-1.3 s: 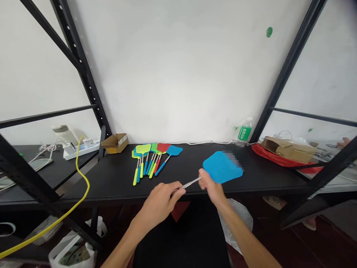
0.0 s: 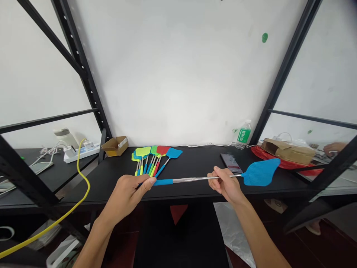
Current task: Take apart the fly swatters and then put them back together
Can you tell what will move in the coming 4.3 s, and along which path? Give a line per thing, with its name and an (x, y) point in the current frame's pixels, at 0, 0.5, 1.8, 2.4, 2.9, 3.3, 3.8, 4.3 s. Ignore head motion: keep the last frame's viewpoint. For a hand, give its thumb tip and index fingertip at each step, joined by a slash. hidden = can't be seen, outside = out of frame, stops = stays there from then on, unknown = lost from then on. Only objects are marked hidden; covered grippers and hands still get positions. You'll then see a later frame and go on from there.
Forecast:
blue swatter head: (261, 173) (277, 173) (272, 158) (261, 156) (245, 157) (257, 170) (275, 188) (278, 188)
telescopic metal rod: (205, 178) (200, 177) (191, 163) (185, 159) (166, 159) (171, 170) (177, 181) (182, 180)
blue handle grip: (159, 182) (141, 181) (117, 167) (114, 161) (92, 163) (91, 169) (91, 176) (102, 174)
left hand: (152, 179)/(145, 194) (133, 175)/(118, 192) (113, 163)/(112, 172) (105, 161)/(103, 159) (82, 164)/(77, 164) (82, 166)/(82, 167) (87, 163)/(85, 174) (102, 161)/(98, 174)
right hand: (216, 166)/(220, 190) (229, 165)/(231, 186) (248, 155)/(240, 163) (249, 154)/(242, 154) (255, 158)/(251, 155) (257, 172)/(255, 167) (269, 175)/(258, 172) (269, 175)/(265, 174)

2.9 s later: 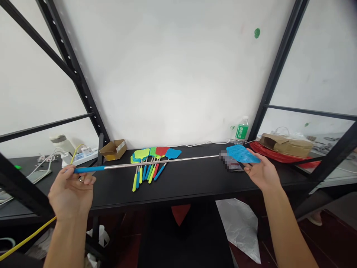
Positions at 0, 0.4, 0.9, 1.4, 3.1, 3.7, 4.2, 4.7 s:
blue swatter head: (242, 154) (255, 167) (273, 183) (277, 184) (277, 185) (256, 179) (251, 171) (238, 171)
telescopic metal rod: (165, 161) (170, 171) (176, 182) (181, 180) (199, 186) (187, 191) (187, 184) (185, 183)
blue handle grip: (89, 169) (88, 175) (89, 181) (100, 179) (131, 188) (128, 203) (130, 196) (144, 193)
left hand: (79, 170)/(74, 171) (79, 173)/(78, 173) (84, 169)/(82, 180) (99, 166)/(95, 179) (132, 185)/(123, 204) (126, 200)/(137, 197) (137, 197)/(141, 195) unknown
right hand: (253, 154)/(249, 152) (256, 168)/(253, 163) (267, 171)/(256, 168) (267, 170)/(264, 169) (272, 170)/(267, 168) (251, 161)/(251, 169) (244, 160)/(245, 160) (234, 161)/(234, 160)

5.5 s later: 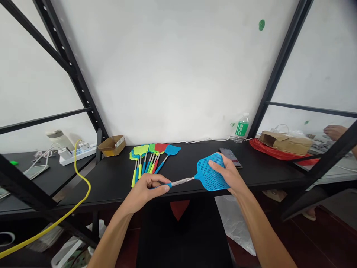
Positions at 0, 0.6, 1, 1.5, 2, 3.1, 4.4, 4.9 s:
blue swatter head: (212, 173) (187, 144) (217, 152) (206, 145) (213, 148) (246, 136) (172, 159) (158, 155)
telescopic metal rod: (183, 181) (171, 158) (201, 171) (200, 170) (200, 168) (233, 172) (197, 209) (195, 181)
blue handle grip: (165, 186) (160, 168) (186, 190) (194, 194) (192, 183) (199, 183) hidden hidden
left hand: (169, 186)/(170, 188) (158, 169)/(162, 164) (189, 196)/(197, 187) (191, 194)/(194, 188) (192, 190)/(185, 211) (197, 189)/(201, 208) (175, 170)/(179, 176) (161, 165)/(164, 172)
right hand: (210, 162)/(212, 163) (208, 161)/(201, 160) (197, 171)/(189, 173) (198, 164)/(196, 168) (202, 160)/(199, 165) (240, 147)/(240, 148) (183, 177)/(184, 188) (187, 156)/(193, 167)

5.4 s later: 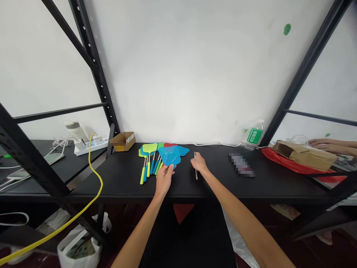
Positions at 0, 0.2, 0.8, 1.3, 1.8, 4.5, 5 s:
blue swatter head: (170, 156) (171, 156) (203, 159) (222, 167) stops
blue swatter head: (182, 150) (182, 150) (182, 150) (182, 150) (182, 150) (320, 155) (274, 157)
telescopic metal rod: (175, 158) (175, 158) (175, 158) (175, 158) (175, 158) (299, 227) (252, 188)
blue handle grip: (170, 168) (170, 168) (170, 168) hidden hidden (309, 260) (248, 211)
left hand: (174, 164)/(177, 166) (174, 165)/(177, 166) (185, 173)/(187, 173) (181, 175)/(180, 170) (181, 174)/(181, 168) unknown

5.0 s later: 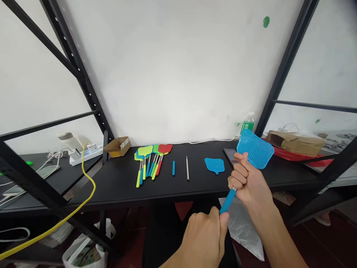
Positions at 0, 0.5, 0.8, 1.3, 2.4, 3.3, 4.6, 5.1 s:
blue swatter head: (255, 150) (262, 151) (254, 147) (274, 140) (245, 145) (248, 146) (234, 146) (217, 162)
telescopic metal rod: (237, 181) (233, 177) (231, 187) (256, 212) (226, 184) (225, 184) (184, 209) (184, 170)
blue handle grip: (228, 203) (227, 185) (222, 203) (246, 243) hidden (171, 169) stops
left hand: (229, 213)/(219, 231) (227, 191)/(227, 192) (243, 208)/(221, 206) (264, 225)/(247, 245) (217, 194)/(217, 191) (172, 160)/(172, 158) (195, 181)/(197, 189) (189, 166)/(185, 155)
right hand: (242, 151)/(240, 159) (243, 150)/(237, 157) (244, 151)/(237, 161) (272, 162)/(263, 179) (241, 148)/(228, 150) (242, 148)/(231, 149) (225, 151)/(222, 155) (214, 165)/(219, 175)

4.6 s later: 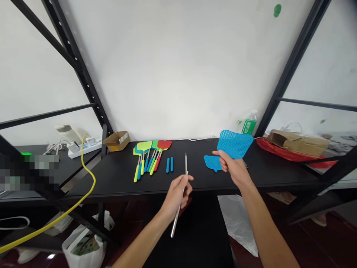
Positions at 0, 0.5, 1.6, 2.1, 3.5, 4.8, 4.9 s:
blue swatter head: (234, 144) (216, 160) stops
telescopic metal rod: (180, 206) (182, 166) (189, 158) (171, 162) stops
red fly swatter head with rod: (164, 144) (164, 144) (164, 144) (164, 144) (239, 159) (240, 135) (230, 137)
red handle grip: (157, 165) (157, 165) (157, 165) hidden (188, 177) (158, 167) (161, 167)
left hand: (192, 179)/(194, 187) (187, 163)/(183, 151) (190, 166)/(189, 156) (166, 165)/(164, 161) (181, 182)/(180, 182) (159, 171)/(156, 172) (162, 172)/(158, 172)
right hand: (224, 149)/(221, 153) (213, 163)/(217, 173) (217, 166)/(214, 164) (217, 165)/(214, 165) (204, 160)/(203, 178) (234, 159)/(228, 155) (225, 157)/(221, 157)

